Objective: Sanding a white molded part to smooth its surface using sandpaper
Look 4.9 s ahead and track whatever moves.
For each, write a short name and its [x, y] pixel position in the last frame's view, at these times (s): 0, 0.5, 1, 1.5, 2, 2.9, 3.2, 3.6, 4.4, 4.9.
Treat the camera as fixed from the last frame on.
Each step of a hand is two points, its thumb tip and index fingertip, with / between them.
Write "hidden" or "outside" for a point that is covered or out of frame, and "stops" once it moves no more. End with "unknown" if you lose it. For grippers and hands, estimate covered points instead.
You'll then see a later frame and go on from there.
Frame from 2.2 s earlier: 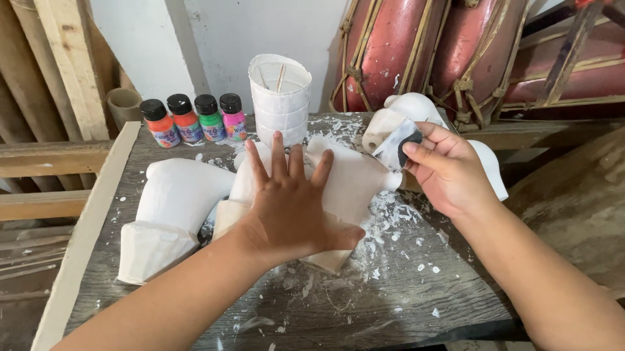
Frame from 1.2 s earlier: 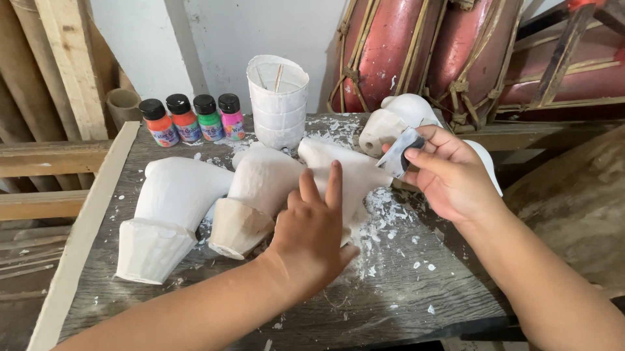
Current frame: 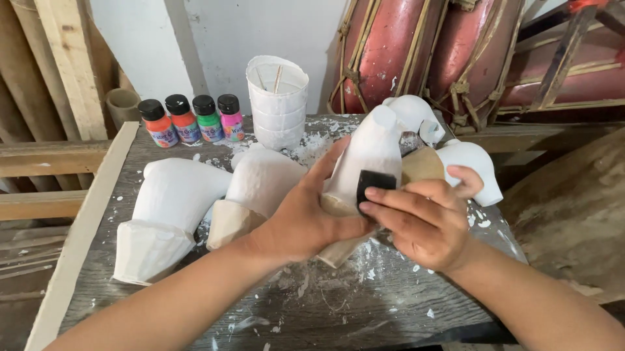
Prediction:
black sandpaper piece: [376, 189] [389, 162] [397, 144] [387, 160] [374, 183] [370, 180] [377, 164] [390, 148] [394, 166] [369, 199]
left hand: [370, 225]/[346, 138] [364, 217]/[345, 137] [365, 214]/[347, 133] [367, 215]/[344, 134] [366, 221]/[344, 138] [365, 223]/[340, 140] [365, 219]/[341, 138] [367, 219]/[339, 139] [376, 236]/[352, 138] [374, 234]/[345, 136]
right hand: [386, 207]/[365, 206] [394, 176]/[380, 173] [425, 151]/[395, 149] [402, 167]/[380, 167] [387, 191]/[361, 195] [373, 193]/[360, 192] [391, 182]/[371, 179] [415, 150]/[385, 155] [411, 170]/[385, 170] [385, 218]/[368, 194]

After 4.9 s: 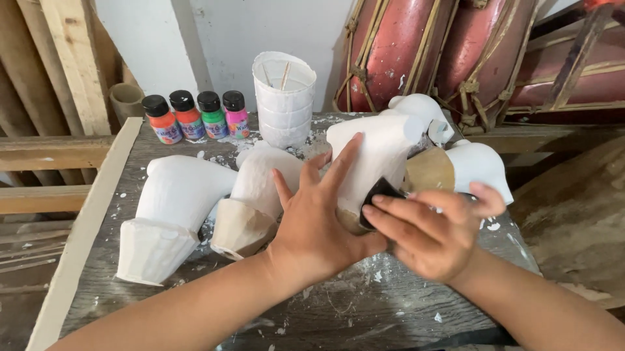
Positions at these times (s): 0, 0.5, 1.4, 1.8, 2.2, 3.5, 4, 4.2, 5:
white molded torso part: [369, 166] [369, 162] [380, 179] [378, 182] [379, 165] [371, 176] [364, 173] [362, 174] [357, 176]
black sandpaper piece: [380, 200] [394, 179] [390, 175] [402, 162] [379, 196] [410, 168] [383, 193] [396, 175] [395, 169]
left hand: [383, 235]/[356, 134] [385, 235]/[356, 132] [391, 246]/[367, 154] [390, 243]/[364, 152] [384, 240]/[356, 145] [377, 231]/[356, 149] [369, 233]/[345, 151] [368, 232]/[340, 147] [369, 227]/[338, 146]
right hand: [396, 219]/[379, 194] [411, 199]/[385, 190] [394, 190]/[378, 179] [402, 177]/[384, 177] [393, 205]/[369, 205] [431, 166]/[395, 175] [385, 207]/[376, 208] [391, 192]/[381, 195] [395, 178]/[387, 181]

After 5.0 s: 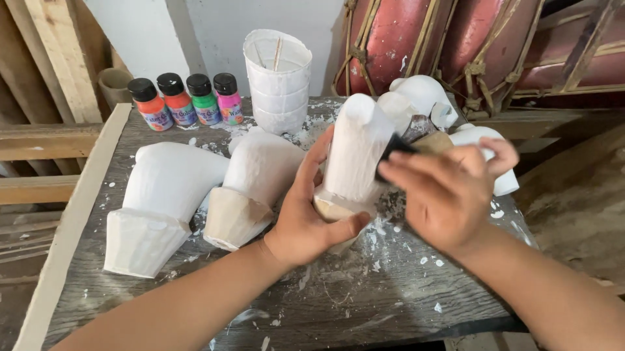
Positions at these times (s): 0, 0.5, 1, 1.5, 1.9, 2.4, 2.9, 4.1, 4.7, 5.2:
white molded torso part: [353, 164] [358, 166] [357, 165] [357, 169] [359, 165] [373, 159] [371, 192] [382, 200] [379, 206] [377, 204]
black sandpaper piece: [394, 156] [407, 135] [395, 152] [389, 161] [422, 123] [426, 122] [447, 154] [429, 133] [405, 160] [405, 193]
left hand: [366, 217]/[334, 132] [367, 214]/[336, 133] [368, 218]/[336, 136] [369, 220]/[339, 137] [371, 228]/[328, 150] [371, 215]/[342, 150] [368, 231]/[338, 146] [375, 243]/[374, 169] [384, 252]/[377, 176] [388, 253]/[376, 174]
right hand: [394, 165]/[385, 169] [425, 135]/[393, 143] [398, 165]/[387, 162] [389, 174]/[378, 170] [430, 123]/[438, 95] [457, 151]/[428, 107] [462, 171]/[451, 143] [445, 142]/[429, 139] [419, 167]/[410, 167] [431, 226]/[407, 208]

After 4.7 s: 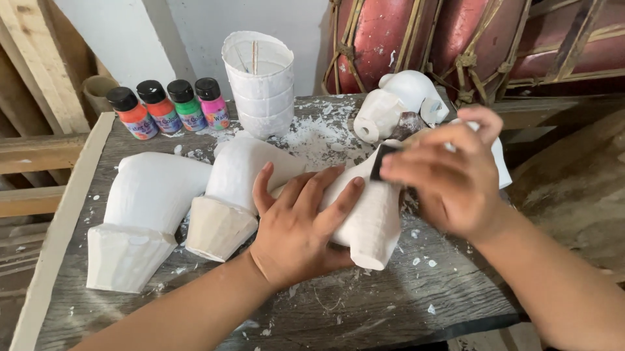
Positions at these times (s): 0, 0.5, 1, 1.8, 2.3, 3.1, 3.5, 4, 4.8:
black sandpaper piece: [385, 163] [386, 197] [385, 169] [384, 159] [373, 225] [391, 153] [386, 203] [386, 147] [391, 143]
left hand: [371, 255]/[358, 179] [375, 256]/[357, 178] [376, 251]/[355, 176] [366, 243]/[356, 175] [371, 241]/[357, 177] [370, 252]/[354, 173] [377, 253]/[351, 173] [368, 254]/[353, 174] [376, 256]/[352, 171]
right hand: [400, 169]/[389, 170] [412, 230]/[388, 213] [394, 180]/[389, 180] [402, 167]/[389, 169] [386, 237]/[377, 244] [403, 162]/[389, 162] [403, 219]/[388, 218] [410, 149]/[393, 153] [413, 146]/[394, 150]

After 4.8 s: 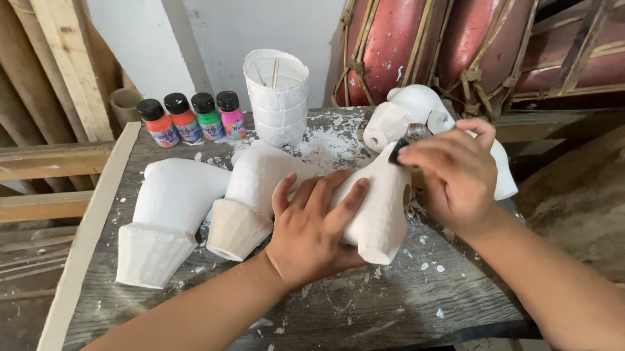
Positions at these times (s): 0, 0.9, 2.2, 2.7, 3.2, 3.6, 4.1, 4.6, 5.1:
black sandpaper piece: [399, 153] [397, 150] [397, 158] [388, 192] [389, 191] [392, 193] [389, 182] [392, 157] [385, 207]
left hand: [385, 260]/[363, 179] [386, 251]/[369, 179] [383, 251]/[363, 177] [375, 255]/[367, 180] [375, 255]/[364, 180] [380, 256]/[366, 180] [380, 257]/[360, 180] [372, 257]/[364, 180] [383, 258]/[362, 180]
right hand: [420, 156]/[402, 160] [421, 147]/[401, 159] [419, 158]/[399, 168] [397, 196]/[387, 205] [403, 193]/[392, 206] [407, 198]/[396, 209] [411, 184]/[392, 196] [410, 158]/[397, 164] [396, 224]/[388, 223]

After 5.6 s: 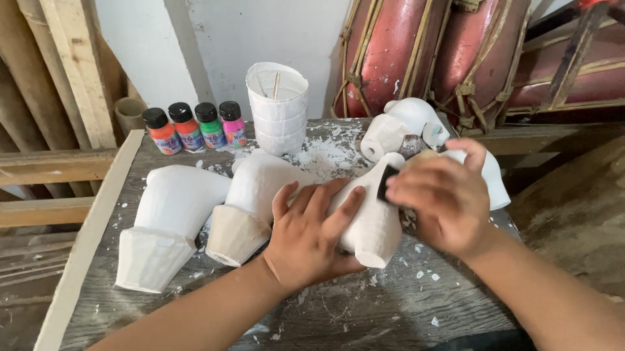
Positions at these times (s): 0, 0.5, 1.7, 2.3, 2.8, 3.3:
white molded torso part: [366, 213] [368, 211] [368, 210] [368, 210] [357, 194] [367, 208]
black sandpaper piece: [388, 183] [390, 194] [393, 187] [394, 189] [385, 215] [380, 255]
left hand: [378, 263]/[360, 186] [376, 264]/[359, 186] [373, 261]/[357, 185] [377, 265]/[357, 184] [369, 241]/[342, 172] [380, 263]/[352, 186]
right hand: [411, 189]/[391, 197] [398, 207]/[389, 206] [418, 197]/[395, 197] [421, 199]/[397, 202] [394, 235]/[385, 234] [397, 265]/[382, 274]

